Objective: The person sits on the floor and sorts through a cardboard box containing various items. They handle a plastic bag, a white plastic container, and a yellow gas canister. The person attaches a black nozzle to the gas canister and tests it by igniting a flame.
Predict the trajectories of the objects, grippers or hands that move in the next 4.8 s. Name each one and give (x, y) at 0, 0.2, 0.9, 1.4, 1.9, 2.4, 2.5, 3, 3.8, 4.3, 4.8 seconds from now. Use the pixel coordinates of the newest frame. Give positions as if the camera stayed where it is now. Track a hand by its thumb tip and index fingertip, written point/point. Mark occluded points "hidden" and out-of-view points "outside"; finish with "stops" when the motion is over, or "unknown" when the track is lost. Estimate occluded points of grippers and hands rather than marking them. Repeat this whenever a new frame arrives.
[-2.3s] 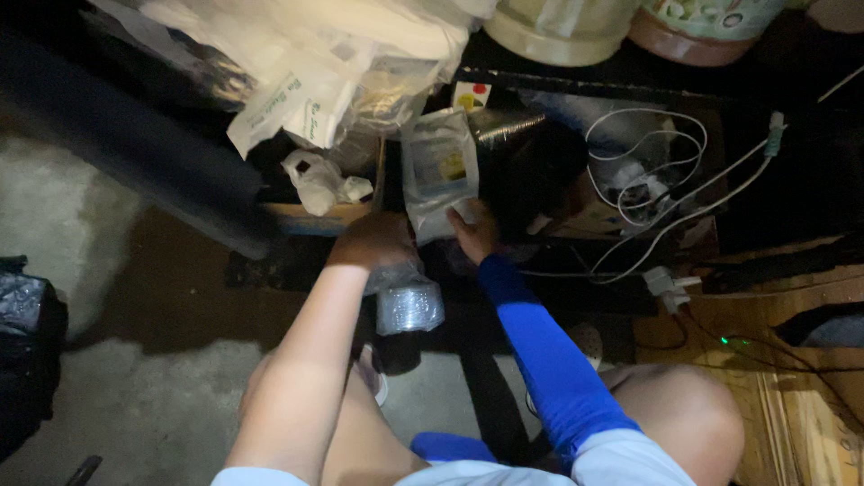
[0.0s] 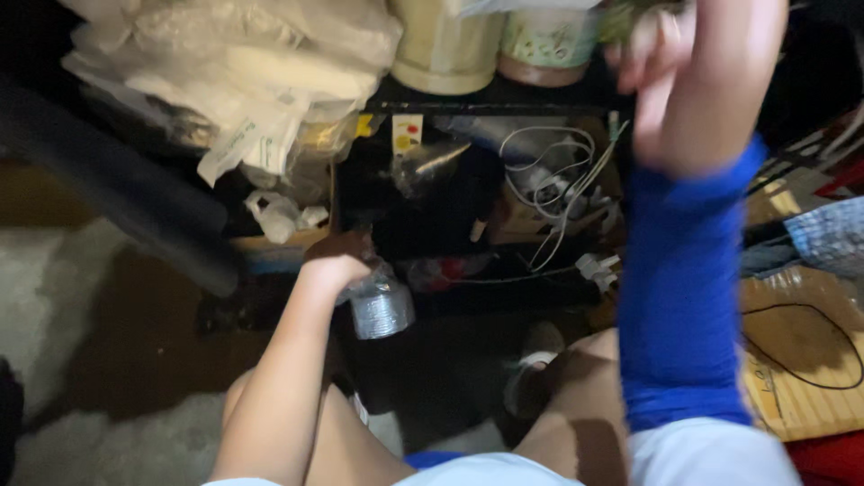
clear sleeve of plastic lids: (379, 302) (369, 327) (369, 345) (357, 363) (402, 365) (417, 420) (420, 422) (418, 420) (424, 371) (431, 308) (429, 307)
open cardboard box of bottles: (283, 223) (283, 223) (294, 220) (367, 226) (381, 243) (376, 277) (376, 279) (372, 277) (376, 307) (375, 277) (375, 288)
yellow bag with blue lettering: (362, 126) (362, 126) (383, 140) (395, 148) (405, 184) (408, 232) (411, 233) (398, 231) (329, 255) (335, 216) (334, 217)
knotted white plastic bag of cups: (282, 216) (282, 216) (282, 216) (393, 243) (431, 275) (422, 313) (423, 313) (428, 308) (425, 277) (406, 251) (418, 253)
left hand: (375, 265)/(365, 252) (376, 292)/(364, 271) (382, 309)/(379, 295) (366, 327)/(362, 311) (405, 332)/(414, 300) (421, 387)/(405, 381) (420, 385)/(406, 384) (424, 388)/(406, 368) (419, 347)/(408, 327) (428, 294)/(415, 268) (400, 282)/(399, 268)
right hand: (682, 24)/(654, 28) (416, 194)/(415, 183) (339, 214)/(345, 223) (434, 264)/(435, 271) (453, 293)/(456, 295) (442, 306)/(454, 312) (441, 304)/(453, 309) (451, 296)/(454, 294) (426, 255)/(428, 249) (419, 238)/(423, 227) (414, 224)/(413, 213)

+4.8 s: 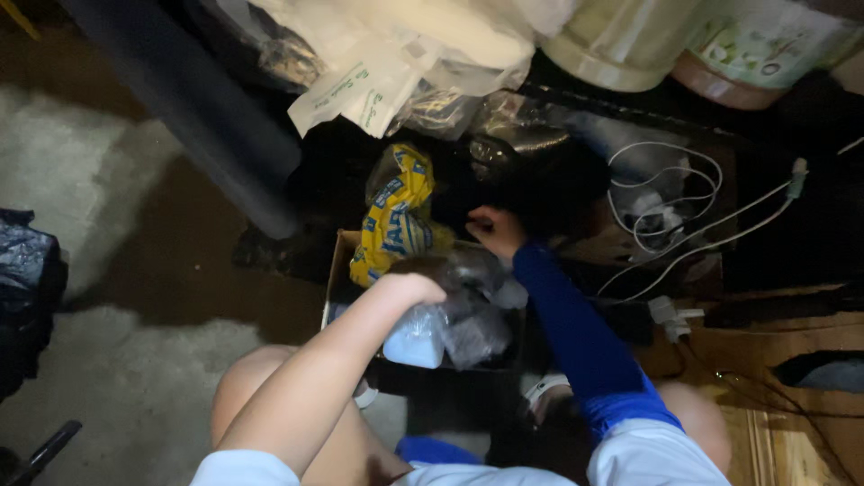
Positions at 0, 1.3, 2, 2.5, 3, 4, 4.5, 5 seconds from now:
clear sleeve of plastic lids: (466, 328) (497, 242) (528, 253) (489, 206) (522, 216) stops
yellow bag with blue lettering: (397, 216) (397, 216) (397, 216) (390, 236) (390, 235) (382, 215) (385, 245) (388, 231)
black digital scale: hidden (444, 301) (444, 301) (444, 301) (444, 301) (444, 301) (444, 301) (455, 319)
left hand: (442, 295)/(443, 275) (455, 205)/(448, 175) (476, 238)/(477, 206) (393, 251)/(396, 215) (397, 237)/(393, 231) (405, 225)/(400, 217) (394, 239)/(388, 230) (434, 346)/(409, 329)
right hand: (470, 228)/(472, 216) (510, 289)/(548, 257) (538, 235)/(541, 217) (492, 212)/(513, 199) (407, 181)/(412, 157) (418, 136)/(419, 122) (495, 366)/(497, 344) (467, 372)/(480, 339)

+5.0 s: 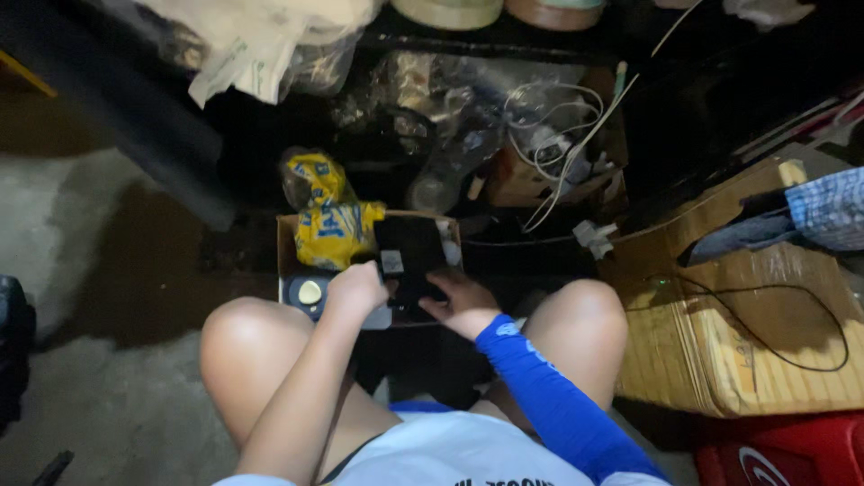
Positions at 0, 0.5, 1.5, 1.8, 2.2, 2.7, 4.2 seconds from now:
clear sleeve of plastic lids: (448, 169) (432, 154) (435, 127) stops
black digital scale: (410, 259) (417, 235) stops
empty clear plastic wrapper: (362, 97) (401, 91) (379, 101) (377, 85) (368, 107) (367, 248) (349, 287)
left hand: (396, 286)/(372, 278) (396, 155)/(390, 142) (410, 116)/(399, 103) (388, 95)/(373, 78) (354, 210)/(342, 183) (329, 277)/(336, 251) (343, 269)/(360, 239)
right hand: (426, 298)/(431, 267) (439, 199)/(443, 176) (446, 241)/(445, 211) (464, 229)/(465, 209) (410, 239)/(414, 174) (426, 248)/(412, 241) (371, 323)/(385, 321)

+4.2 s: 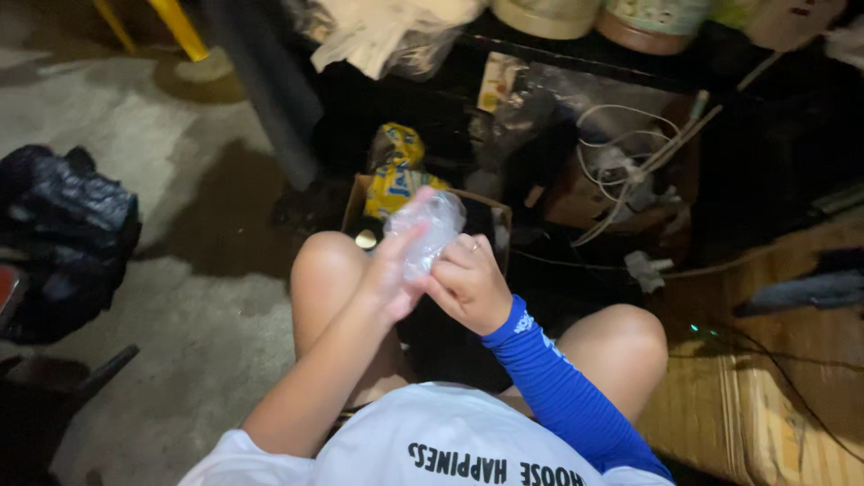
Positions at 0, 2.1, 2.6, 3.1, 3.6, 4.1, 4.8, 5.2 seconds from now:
black digital scale: (478, 230) (478, 230) (467, 229) (456, 183) (476, 159) (456, 158) (511, 285) (574, 274)
left hand: (416, 226)/(434, 209) (317, 264)/(308, 239) (441, 253)/(431, 242) (428, 209)/(497, 169) (431, 197)/(515, 143) (385, 174)/(502, 143) (494, 251)/(524, 258) (534, 258)/(565, 269)
right hand: (429, 277)/(441, 278) (525, 255)/(531, 243) (493, 262)/(494, 256) (513, 244)/(518, 218) (432, 322)/(466, 249) (455, 278)/(503, 211) (519, 253)/(525, 221) (612, 336)/(587, 318)

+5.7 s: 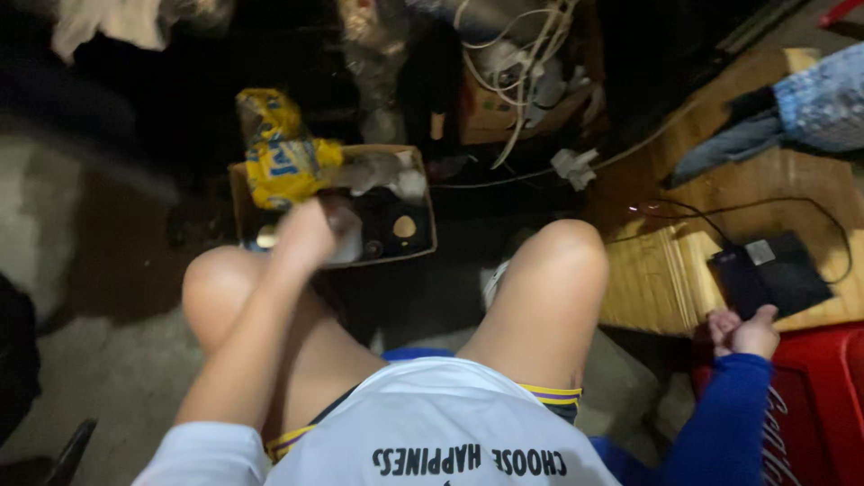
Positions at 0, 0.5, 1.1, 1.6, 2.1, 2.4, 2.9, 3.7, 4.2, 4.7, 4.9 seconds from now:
clear sleeve of plastic lids: (379, 84) (379, 84) (379, 84) (379, 84) (379, 84) (379, 84) (379, 84) (339, 78) (344, 76) (342, 82) (196, 139)
yellow bag with blue lettering: (282, 151) (271, 152) (217, 84) (188, 125) stops
knotted white plastic bag of cups: (382, 174) (382, 174) (382, 174) (351, 186) (333, 127) (238, 228) (198, 229) (213, 222) (219, 216) (260, 179) (281, 180)
left hand: (351, 224)/(347, 215) (295, 178)/(263, 163) (222, 105)/(227, 100) (306, 169)/(296, 174) (336, 206)/(268, 131) (315, 196)/(293, 142) (173, 190)/(200, 181) (176, 185)/(171, 168) (145, 173)/(180, 168) (271, 170)/(273, 156) (304, 185)/(302, 174)
right hand: (783, 300)/(741, 303) (667, 242)/(665, 258) (470, 254)/(471, 250) (367, 190)/(369, 171) (348, 111)/(343, 104) (278, 208)/(246, 175) (423, 228)/(423, 204) (361, 114)/(362, 98) (345, 117)/(360, 94) (378, 155)/(386, 122) (344, 194)/(353, 137)

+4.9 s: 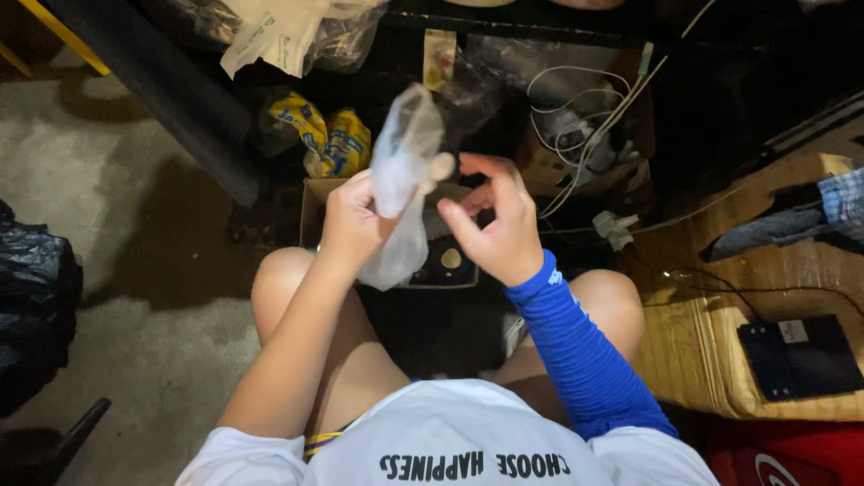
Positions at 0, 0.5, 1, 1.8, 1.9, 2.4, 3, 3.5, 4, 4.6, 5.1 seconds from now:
knotted white plastic bag of cups: (401, 189) (424, 230) (377, 246) (424, 220) (435, 214) (438, 243) (480, 235) (475, 191) (436, 140) (434, 135) (432, 182)
left hand: (410, 197)/(409, 189) (441, 228)/(424, 207) (429, 249)/(426, 222) (404, 209)/(404, 182) (421, 222)/(415, 209) (444, 226)/(452, 211) (412, 205)/(382, 189) (433, 168)/(413, 164) (422, 161)/(408, 141) (387, 175)/(376, 181) (408, 183)/(413, 186)
right hand: (445, 210)/(464, 164) (456, 212)/(458, 197) (407, 274)/(402, 266) (428, 224)/(432, 183) (427, 222)/(431, 191) (519, 228)/(512, 224) (752, 269)/(716, 234) (573, 64)/(558, 50) unknown

